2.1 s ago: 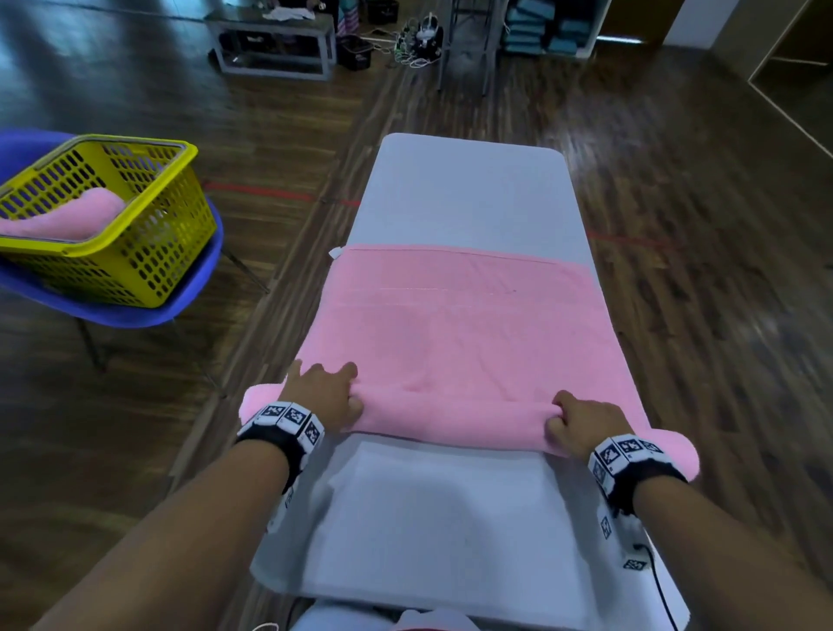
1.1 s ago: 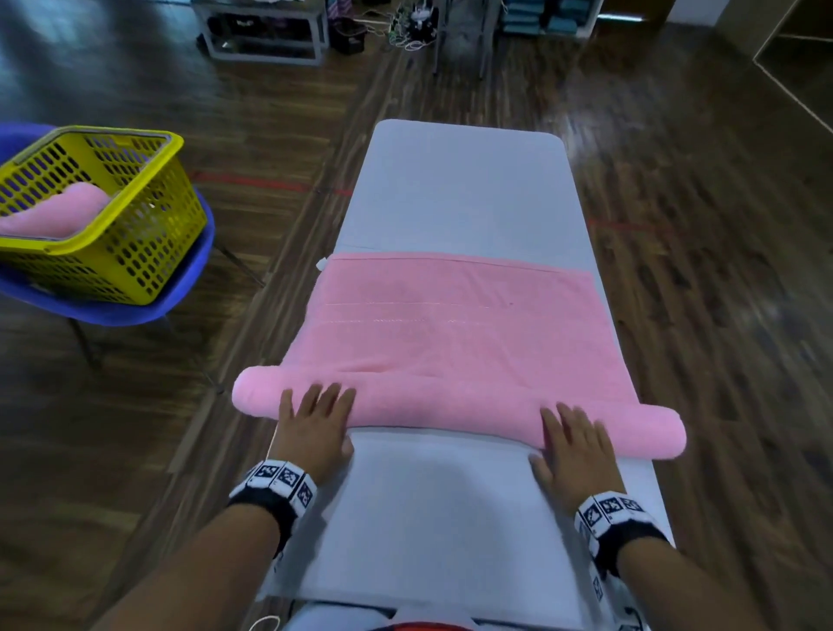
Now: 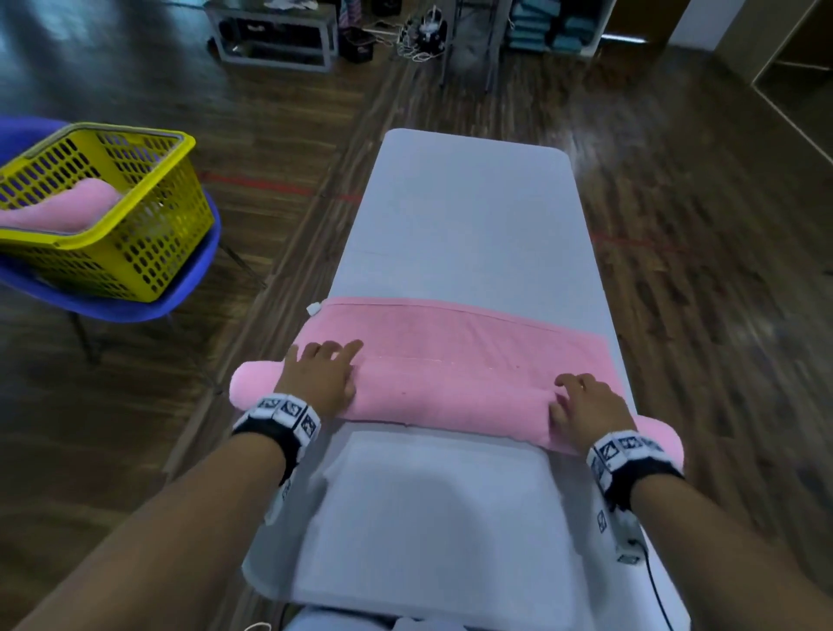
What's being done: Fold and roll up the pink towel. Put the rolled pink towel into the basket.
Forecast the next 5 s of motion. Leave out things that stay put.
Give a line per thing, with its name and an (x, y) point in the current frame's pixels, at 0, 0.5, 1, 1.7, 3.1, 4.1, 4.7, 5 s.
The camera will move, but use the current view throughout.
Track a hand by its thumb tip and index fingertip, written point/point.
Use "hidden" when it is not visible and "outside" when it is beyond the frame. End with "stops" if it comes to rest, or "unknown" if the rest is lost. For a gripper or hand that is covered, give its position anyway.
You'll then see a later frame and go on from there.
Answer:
pink towel: (456, 380) (455, 375) (455, 380) (449, 400) (445, 387) (418, 315) (420, 144) (322, 209)
left hand: (350, 380)/(358, 345) (351, 394)/(353, 366) (339, 412)/(353, 375) (341, 419)/(349, 378) (317, 380)/(290, 358) (334, 178)/(323, 170) outside (250, 71)/outside
right hand: (554, 405)/(558, 387) (541, 410)/(551, 397) (542, 434)/(544, 397) (536, 437)/(547, 405) (552, 417)/(587, 401) (523, 260)/(552, 256) (464, 50)/(450, 47) (379, 93)/(350, 115)

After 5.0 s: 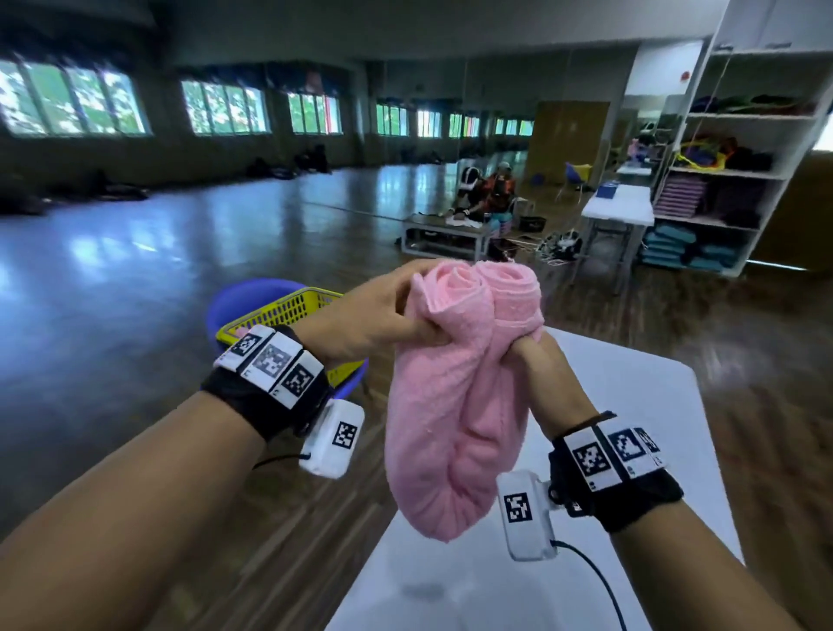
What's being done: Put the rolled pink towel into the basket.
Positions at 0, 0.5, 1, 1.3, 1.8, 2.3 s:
pink towel: (462, 397) (317, 389) (243, 303) (226, 289) (265, 282) (332, 267)
left hand: (449, 338)/(462, 269) (318, 334)/(308, 278) (246, 273)/(234, 245) (222, 269)/(218, 245) (249, 266)/(254, 238) (307, 253)/(306, 241)
right hand: (505, 347)/(487, 350) (350, 327)/(352, 324) (226, 329)/(267, 296) (223, 310)/(247, 281) (261, 298)/(287, 276) (336, 280)/(340, 264)

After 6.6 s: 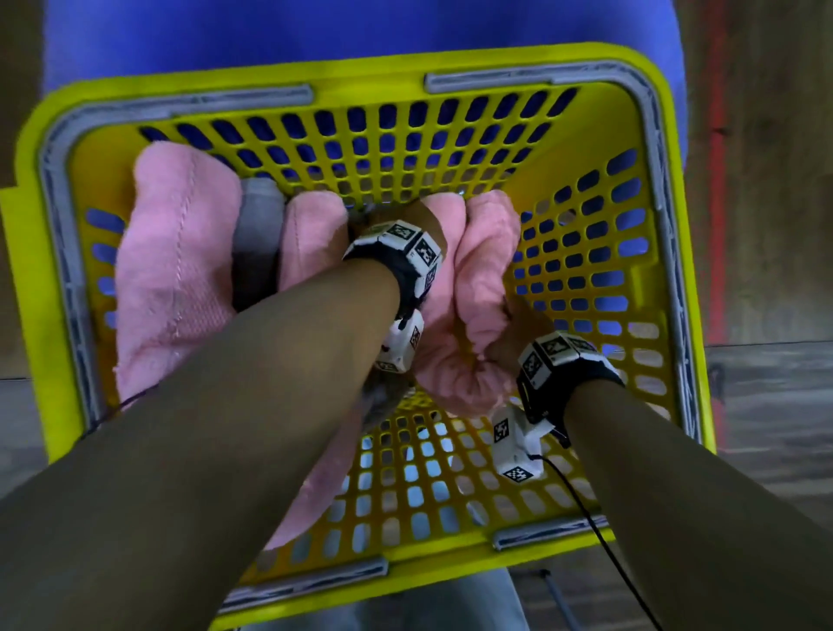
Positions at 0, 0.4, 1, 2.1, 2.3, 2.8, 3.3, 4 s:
pink towel: (469, 306) (464, 304) (457, 270) stops
pink rolled towel: (215, 306) (215, 306) (243, 395) (479, 362) (476, 354) (480, 328) stops
gray rolled towel: (258, 241) (258, 241) (258, 241) (258, 241) (258, 241) (279, 316) (280, 353) (367, 354)
right hand: (484, 345)/(501, 301) (424, 304)/(446, 299) (277, 342)/(321, 339) (533, 343)/(567, 307) (494, 354)/(508, 336) (310, 353)/(328, 323) (330, 381)/(347, 335) (428, 401)/(449, 380)

